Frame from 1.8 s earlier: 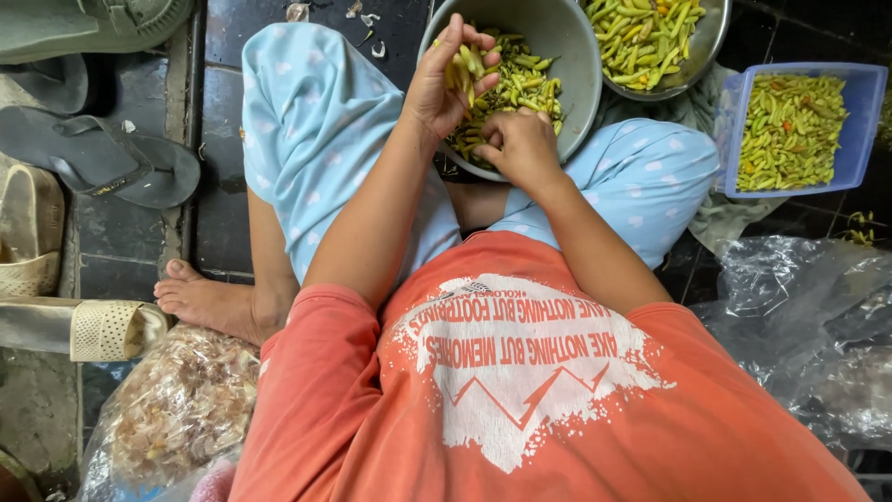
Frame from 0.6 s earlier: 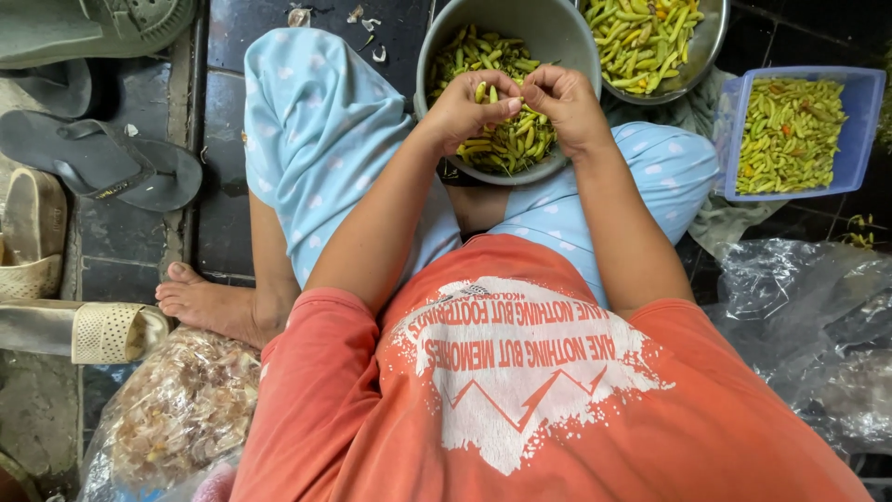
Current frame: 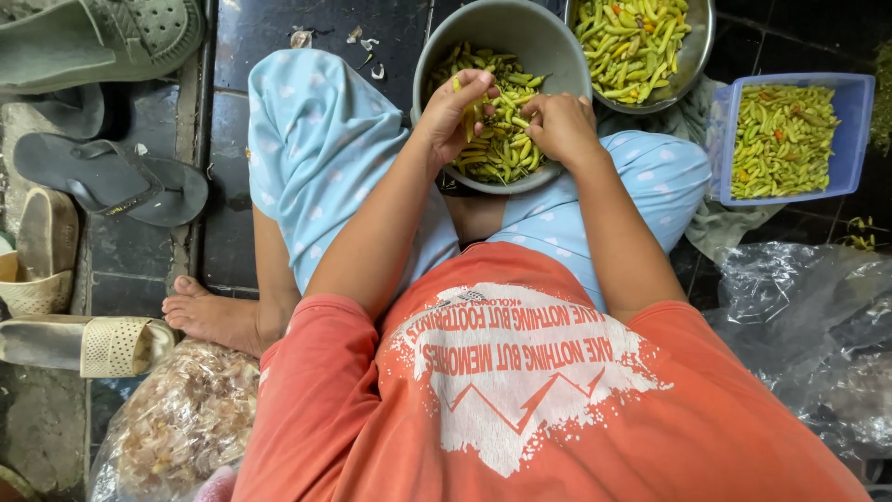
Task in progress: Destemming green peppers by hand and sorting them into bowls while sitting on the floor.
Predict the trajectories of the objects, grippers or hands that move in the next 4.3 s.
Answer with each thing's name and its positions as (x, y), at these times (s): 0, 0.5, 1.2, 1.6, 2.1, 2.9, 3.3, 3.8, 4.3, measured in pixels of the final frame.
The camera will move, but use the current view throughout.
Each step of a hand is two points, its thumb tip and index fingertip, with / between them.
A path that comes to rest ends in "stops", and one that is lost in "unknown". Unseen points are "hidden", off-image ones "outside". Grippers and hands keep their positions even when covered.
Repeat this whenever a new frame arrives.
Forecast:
handful of green peppers: (472, 109) (496, 115) (527, 148) (639, 20) hidden hidden hidden hidden hidden
left hand: (491, 74)/(486, 79) (509, 107)/(515, 109) (554, 157)/(556, 163) (664, 25)/(649, 39) (634, 28)/(633, 16) (510, 125)/(512, 122) (527, 125)/(527, 115) (529, 113)/(525, 111) (508, 114)/(500, 98)
right hand: (532, 125)/(522, 114) (510, 123)/(518, 115) (548, 136)/(547, 147) (586, 128)/(582, 131) (579, 116)/(571, 109) (523, 138)/(524, 123) (524, 108)/(529, 101) (522, 97)/(524, 103) (521, 117)/(519, 110)

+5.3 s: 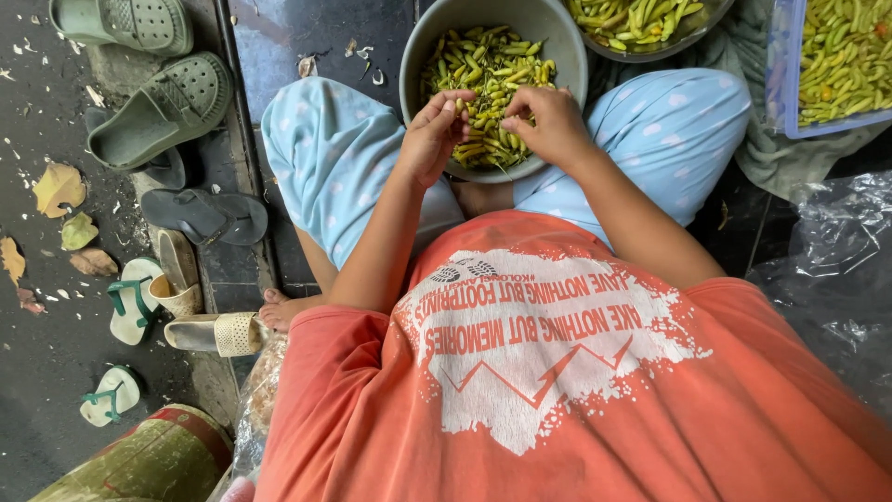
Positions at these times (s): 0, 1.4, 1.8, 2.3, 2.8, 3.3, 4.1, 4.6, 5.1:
handful of green peppers: (460, 106) (448, 106) (426, 94) (450, 105) (432, 92) (460, 105) (462, 94) (414, 103) (456, 107)
left hand: (455, 101)/(472, 96) (465, 103)/(458, 88) (427, 80)/(425, 75) (471, 100)/(463, 90) (431, 71)/(429, 70) (478, 99)/(475, 85) (476, 89)/(472, 80) (410, 73)/(417, 77) (471, 95)/(472, 91)
right hand: (503, 121)/(509, 115) (482, 94)/(488, 94) (506, 105)/(485, 90) (491, 92)/(491, 86) (478, 113)/(468, 112) (479, 81)/(485, 82) (479, 95)/(484, 82) (470, 139)/(476, 126) (481, 87)/(486, 87)

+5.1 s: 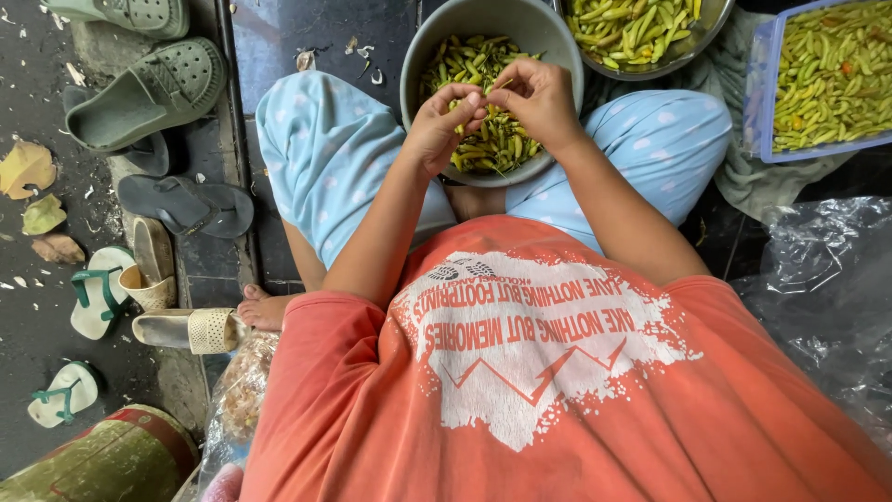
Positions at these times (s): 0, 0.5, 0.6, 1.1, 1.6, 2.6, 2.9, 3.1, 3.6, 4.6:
handful of green peppers: (460, 109) (436, 105) (423, 106) (453, 100) (441, 91) (400, 94) (405, 111) (429, 98) (396, 96) (422, 97)
left hand: (477, 97)/(476, 94) (456, 89)/(459, 80) (436, 86)/(443, 76) (468, 77)/(466, 79) (452, 69)/(452, 67) (385, 51)/(398, 69) (415, 83)/(408, 85) (445, 80)/(445, 76) (392, 71)/(400, 66) (408, 54)/(424, 78)
right hand: (486, 91)/(492, 91) (485, 89)/(476, 84) (468, 113)/(463, 103) (473, 75)/(457, 64) (483, 64)/(485, 64) (454, 100)/(438, 77) (446, 85)/(458, 86) (453, 86)/(462, 87) (472, 129)/(467, 119) (469, 127)/(484, 115)

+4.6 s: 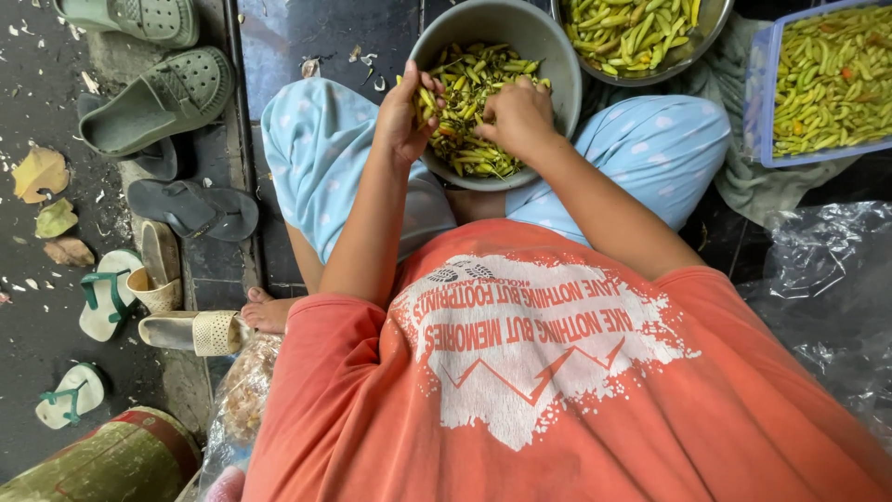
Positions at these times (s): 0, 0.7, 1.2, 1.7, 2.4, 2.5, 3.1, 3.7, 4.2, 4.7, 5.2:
handful of green peppers: (426, 102) (454, 103) (506, 53) hidden hidden hidden hidden hidden hidden hidden hidden
handful of green peppers: hidden hidden hidden hidden hidden hidden hidden (475, 113) (471, 112) (440, 117) (467, 98)
left hand: (413, 60)/(428, 83) (471, 83)/(468, 85) (508, 14)/(515, 20) (512, 3)/(513, 15) (448, 89)/(452, 78) (453, 89)/(457, 86) (483, 110)/(484, 104) (487, 107)/(487, 112) (489, 108)/(485, 118) (445, 89)/(446, 94) (492, 95)/(484, 95)
right hand: (473, 131)/(488, 120) (483, 89)/(493, 91) (514, 113)/(508, 104) (483, 144)/(488, 135) (486, 164)/(486, 144) (488, 152)/(489, 142) (491, 114)/(494, 105) (490, 108)/(492, 113) (492, 94)/(496, 103) (494, 126)/(476, 109) (493, 79)/(494, 84)

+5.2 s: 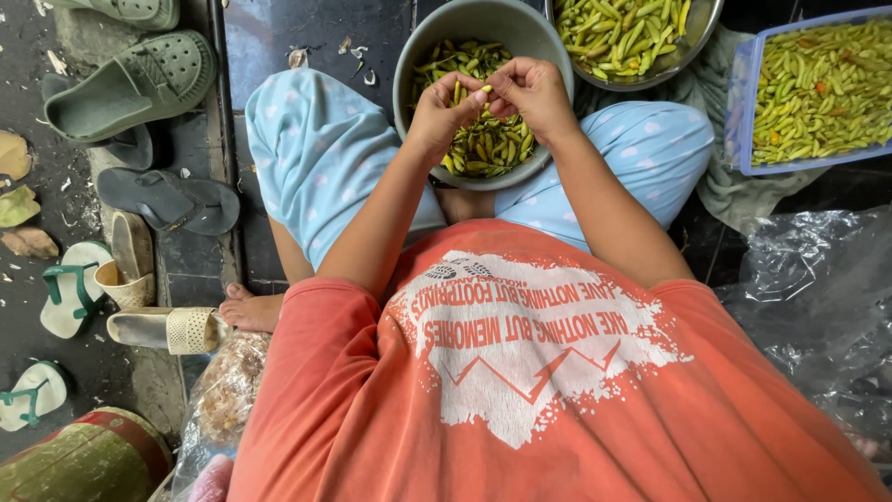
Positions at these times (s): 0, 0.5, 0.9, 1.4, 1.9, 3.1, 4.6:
handful of green peppers: (461, 95) (442, 109) (463, 114) (463, 104) (461, 101) (441, 105) (448, 129)
left hand: (486, 93)/(479, 92) (450, 101)/(443, 89) (478, 102)/(477, 103) (490, 115)/(481, 111) (475, 102)/(481, 88) (451, 87)/(454, 80) (454, 98)/(460, 103)
right hand: (488, 77)/(489, 82) (494, 128)/(508, 117) (499, 117)/(500, 105) (489, 98)/(491, 104) (492, 96)/(478, 85) (503, 87)/(499, 71) (486, 116)/(481, 107)

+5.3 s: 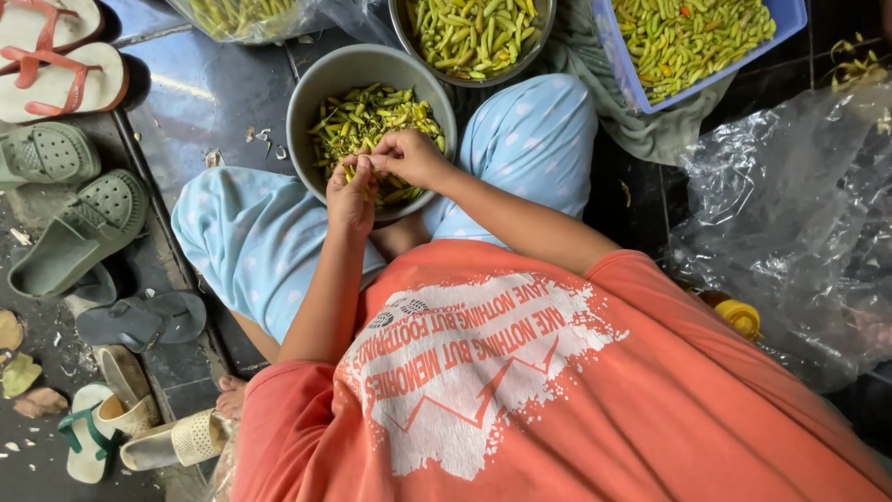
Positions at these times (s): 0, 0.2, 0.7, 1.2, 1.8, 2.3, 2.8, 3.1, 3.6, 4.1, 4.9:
handful of green peppers: (354, 174) (359, 186) (379, 182) (386, 183) (335, 203) (319, 198) (377, 180) (371, 183) (334, 187) (335, 168) (273, 179)
left hand: (363, 155)/(360, 154) (353, 162)/(355, 162) (383, 162)/(386, 163) (402, 181)/(401, 179) (351, 195)/(364, 190) (326, 178)/(319, 177) (398, 172)/(395, 165) (398, 184)/(391, 177) (324, 154)/(328, 156) (349, 152)/(347, 156) (262, 154)/(270, 159)
right hand: (368, 160)/(367, 157) (376, 167)/(374, 156) (394, 158)/(397, 158) (393, 170)/(398, 169) (391, 129)/(376, 124) (365, 150)/(365, 145) (383, 156)/(389, 157) (391, 147)/(398, 160) (379, 194)/(379, 179) (354, 163)/(365, 166) (363, 168)/(354, 165)

